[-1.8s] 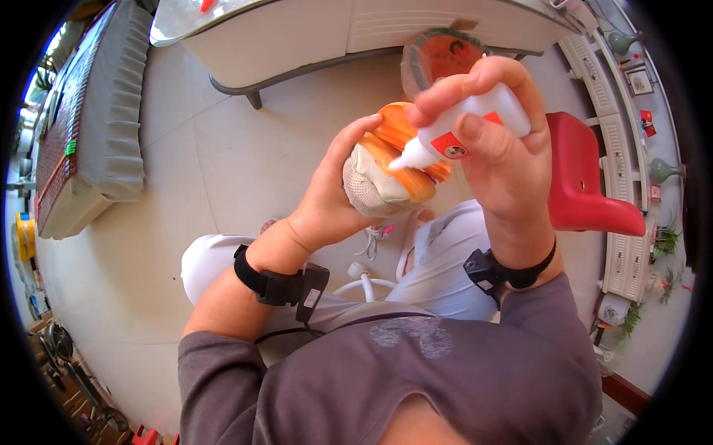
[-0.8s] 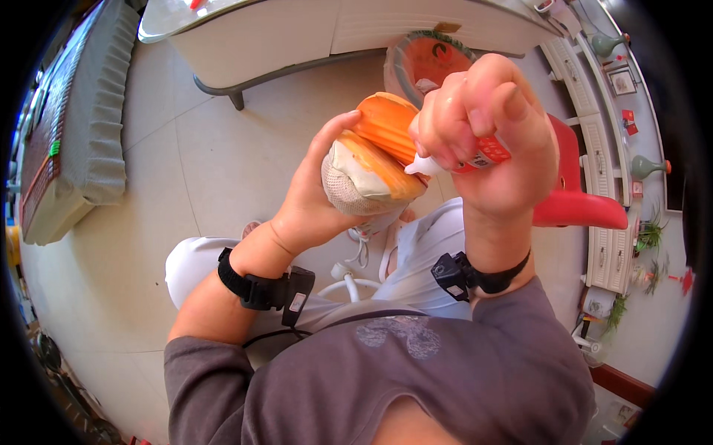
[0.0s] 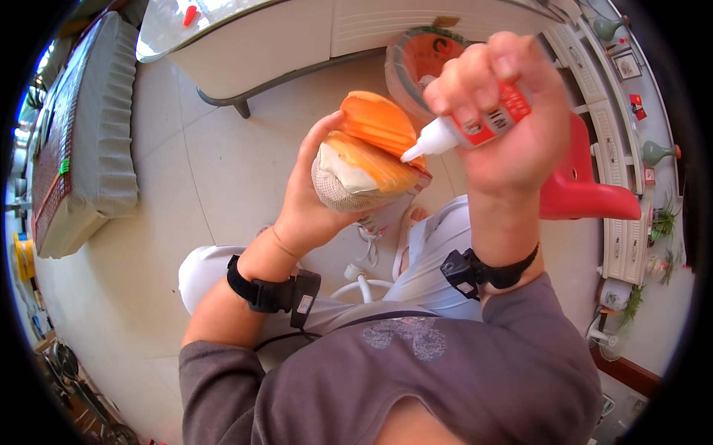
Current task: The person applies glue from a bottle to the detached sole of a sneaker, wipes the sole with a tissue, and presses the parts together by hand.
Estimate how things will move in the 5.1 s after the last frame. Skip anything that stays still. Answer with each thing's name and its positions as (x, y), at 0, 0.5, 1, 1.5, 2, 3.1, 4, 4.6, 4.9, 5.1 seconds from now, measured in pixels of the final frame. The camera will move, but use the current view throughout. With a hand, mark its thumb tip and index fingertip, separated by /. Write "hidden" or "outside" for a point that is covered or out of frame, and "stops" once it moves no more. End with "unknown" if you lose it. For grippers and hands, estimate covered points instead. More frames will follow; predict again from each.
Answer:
gray sneaker with orange sole: (368, 169) (361, 174) (359, 170) (356, 179) (353, 168) (323, 184) stops
white glue bottle with red label: (477, 122) (453, 119) (436, 102) (429, 116) (447, 83) (330, 94) (315, 84) (296, 94) stops
orange trash bin with liner: (426, 65) (426, 65) (426, 65) (426, 65) (426, 65) (426, 65) (496, 145) (509, 146) stops
white drawer with gold handle: (440, 20) (440, 20) (440, 20) (440, 20) (440, 20) (440, 20) (440, 20) (470, 1) (467, 5) (478, 17)
left hand: (386, 206)/(344, 114) (384, 216)/(332, 113) (379, 205)/(324, 108) (362, 203)/(314, 121) (357, 184)/(314, 110) (342, 82)/(340, 80) (339, 83)/(326, 75) (318, 94)/(305, 85) stops
right hand: (528, 54)/(499, 78) (492, 36)/(476, 74) (472, 32)/(454, 60) (450, 53)/(436, 69) (477, 39)/(466, 53) (420, 86)/(409, 93) (527, 160)/(533, 155) (435, 31)/(431, 30) (446, 37)/(441, 39) (464, 63)/(461, 66)

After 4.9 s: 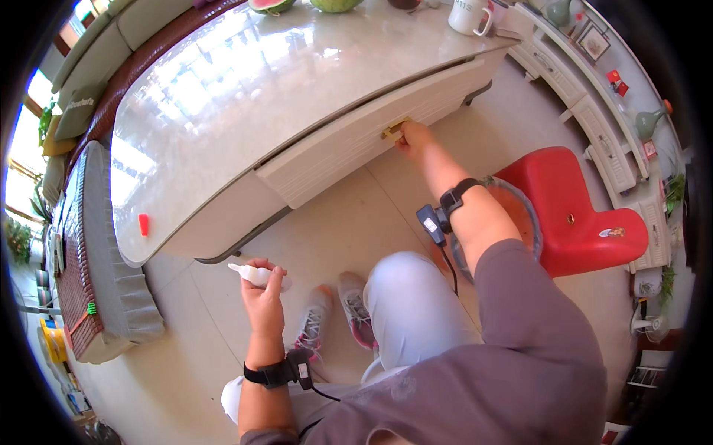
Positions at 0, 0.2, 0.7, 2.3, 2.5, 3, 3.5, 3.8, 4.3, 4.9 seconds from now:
white glue bottle with red label: (261, 276) (260, 273) (263, 273) (417, 282) (492, 270) (505, 275) (494, 264) stops
white drawer with gold handle: (389, 133) (404, 153) (393, 171) (400, 164) stops
small metal cutter: hidden hidden hidden (531, 188) (529, 212) (520, 261) (520, 258) (520, 255) (516, 244) (516, 252)
left hand: (278, 269)/(266, 261) (279, 266)/(266, 259) (281, 265)/(271, 256) (426, 281)/(430, 271) (500, 276)/(498, 273) (517, 279)/(511, 276) (506, 270)/(500, 268) (505, 269)/(500, 263) (503, 265)/(500, 260) (503, 260)/(504, 254)
right hand: (402, 125)/(399, 127) (426, 154)/(424, 156) (447, 159)/(451, 163) (535, 202)/(519, 217) (542, 260)/(529, 270) (529, 267)/(518, 272) (528, 253)/(517, 280) (529, 258)/(519, 267) (522, 249)/(513, 263) (524, 251)/(514, 275)

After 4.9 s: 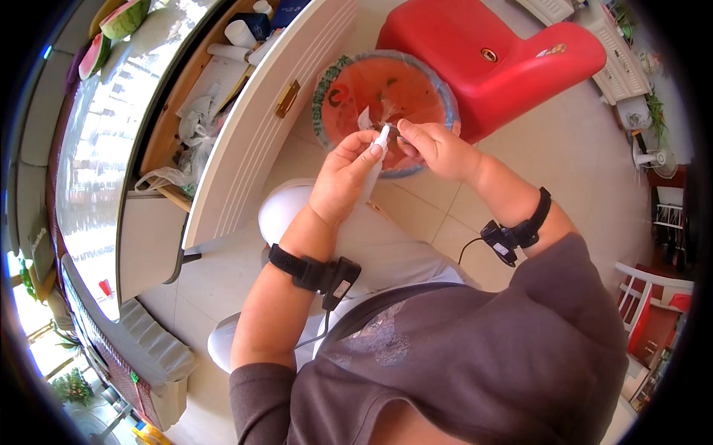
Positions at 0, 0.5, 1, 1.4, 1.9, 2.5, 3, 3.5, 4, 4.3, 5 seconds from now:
white glue bottle with red label: (375, 159) (375, 158) (378, 159) (377, 160) (356, 159) (319, 167) (164, 286) (173, 320) (180, 341) (194, 362) (159, 336)
white drawer with gold handle: (255, 106) (255, 106) (255, 106) (255, 106) (255, 106) (255, 106) (255, 106) (255, 106) (238, 106) (209, 108) (220, 79)
small metal cutter: (396, 129) (395, 128) (399, 123) (398, 132) (408, 122) (400, 119) (238, 73) (228, 99) hidden hidden hidden
left hand: (379, 146)/(383, 137) (379, 145)/(382, 138) (384, 151)/(386, 141) (383, 150)/(385, 141) (363, 137)/(365, 130) (320, 131)/(326, 124) (177, 238)/(181, 218) (169, 298)/(169, 278) (166, 318)/(165, 295) (177, 345)/(173, 319) (288, 273)/(258, 274)
right hand: (403, 123)/(414, 156) (405, 121)/(416, 152) (407, 124)/(416, 147) (406, 127)/(415, 152) (409, 135)/(422, 133) (406, 133)/(404, 108) (248, 82)/(239, 64) (233, 97)/(237, 88) (214, 125)/(222, 118) (170, 217)/(170, 196) (189, 275)/(187, 252)

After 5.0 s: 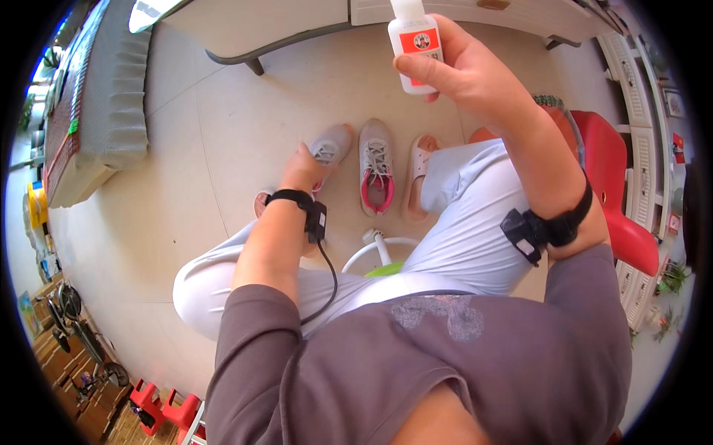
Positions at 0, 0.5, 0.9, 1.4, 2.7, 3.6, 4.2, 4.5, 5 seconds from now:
gray sneaker with orange sole: (326, 154) (337, 141) (307, 105) (307, 138) (281, 159) (296, 138) (299, 81) (316, 78) (305, 78)
white glue bottle with red label: (416, 47) outside hidden outside stops
left hand: (333, 167)/(301, 142) (325, 154)/(314, 140) (298, 126)/(291, 110) (302, 134)/(289, 128) (279, 158)/(264, 156) (290, 139)/(284, 136) (285, 87)/(259, 59) (303, 96)/(261, 59) (322, 84)/(305, 65)
right hand: (400, 62)/(398, 46) (425, 26)/(416, 8) outside outside (615, 23)/(621, 23) unknown

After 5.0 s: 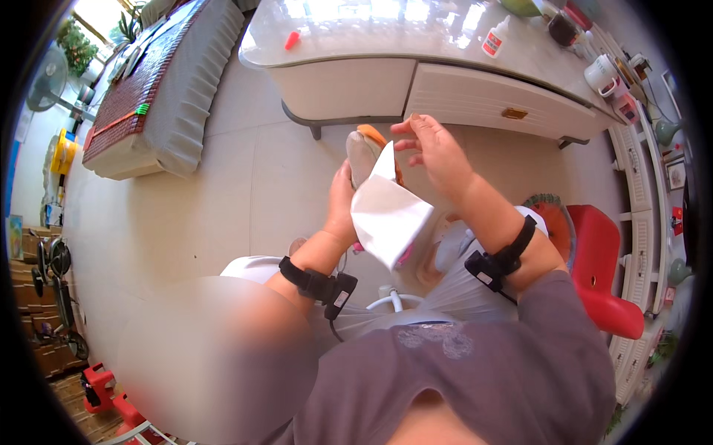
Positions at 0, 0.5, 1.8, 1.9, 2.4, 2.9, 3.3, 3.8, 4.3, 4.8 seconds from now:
gray sneaker with orange sole: (365, 165) (328, 175) (331, 187) (341, 186) (350, 183) (353, 190) (357, 186) (358, 202) (367, 209) (373, 200)
white tissue: (389, 215) (367, 237) (305, 124) (350, 102) (381, 81) (351, 121) (372, 122) (381, 131) (388, 140) (405, 125)
left hand: (382, 176)/(371, 157) (322, 143)/(296, 137) (339, 191)/(310, 169) (346, 195)/(318, 170) (363, 196)/(332, 165) (378, 194)/(344, 166) (377, 200)/(340, 154) (382, 225)/(349, 157) (378, 230)/(353, 167) (383, 226)/(360, 166)
right hand: (404, 127)/(396, 128) (377, 204)/(377, 203) (367, 156)/(339, 132) (380, 142)/(363, 124) (381, 116)/(356, 125) (342, 152)/(333, 145) (377, 118)/(351, 128) (364, 167)/(355, 143) (362, 154)/(355, 162) (383, 125)/(375, 138)

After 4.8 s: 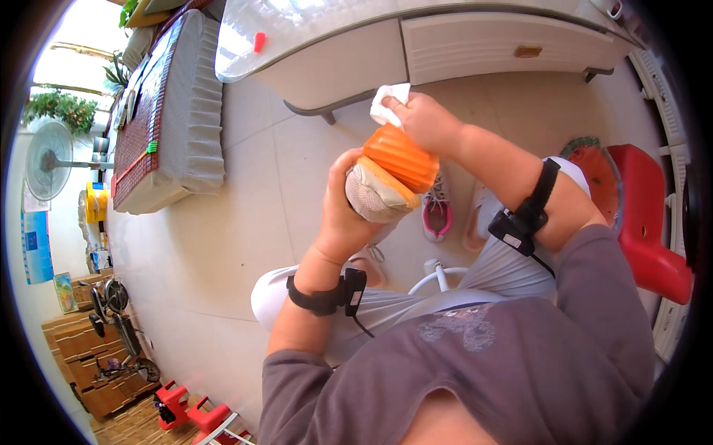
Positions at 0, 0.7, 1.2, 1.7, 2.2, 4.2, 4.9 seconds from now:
gray sneaker with orange sole: (388, 185) (362, 188) (348, 186) (367, 180) (424, 207) (345, 183) (363, 194)
white tissue: (389, 105) (366, 118) (359, 130) (363, 139) (365, 107) (358, 174) (372, 158)
left hand: (406, 209)/(365, 153) (366, 196)/(320, 153) (382, 194)/(323, 151) (385, 189)/(335, 149) (419, 214)/(403, 166) (367, 183)/(319, 143) (341, 179)/(317, 148)
right hand: (383, 101)/(381, 115) (399, 140)/(363, 132) (364, 165)/(341, 147) (359, 143)/(342, 157) (379, 109)/(364, 104) (373, 174)/(343, 165) (369, 162)/(357, 162)

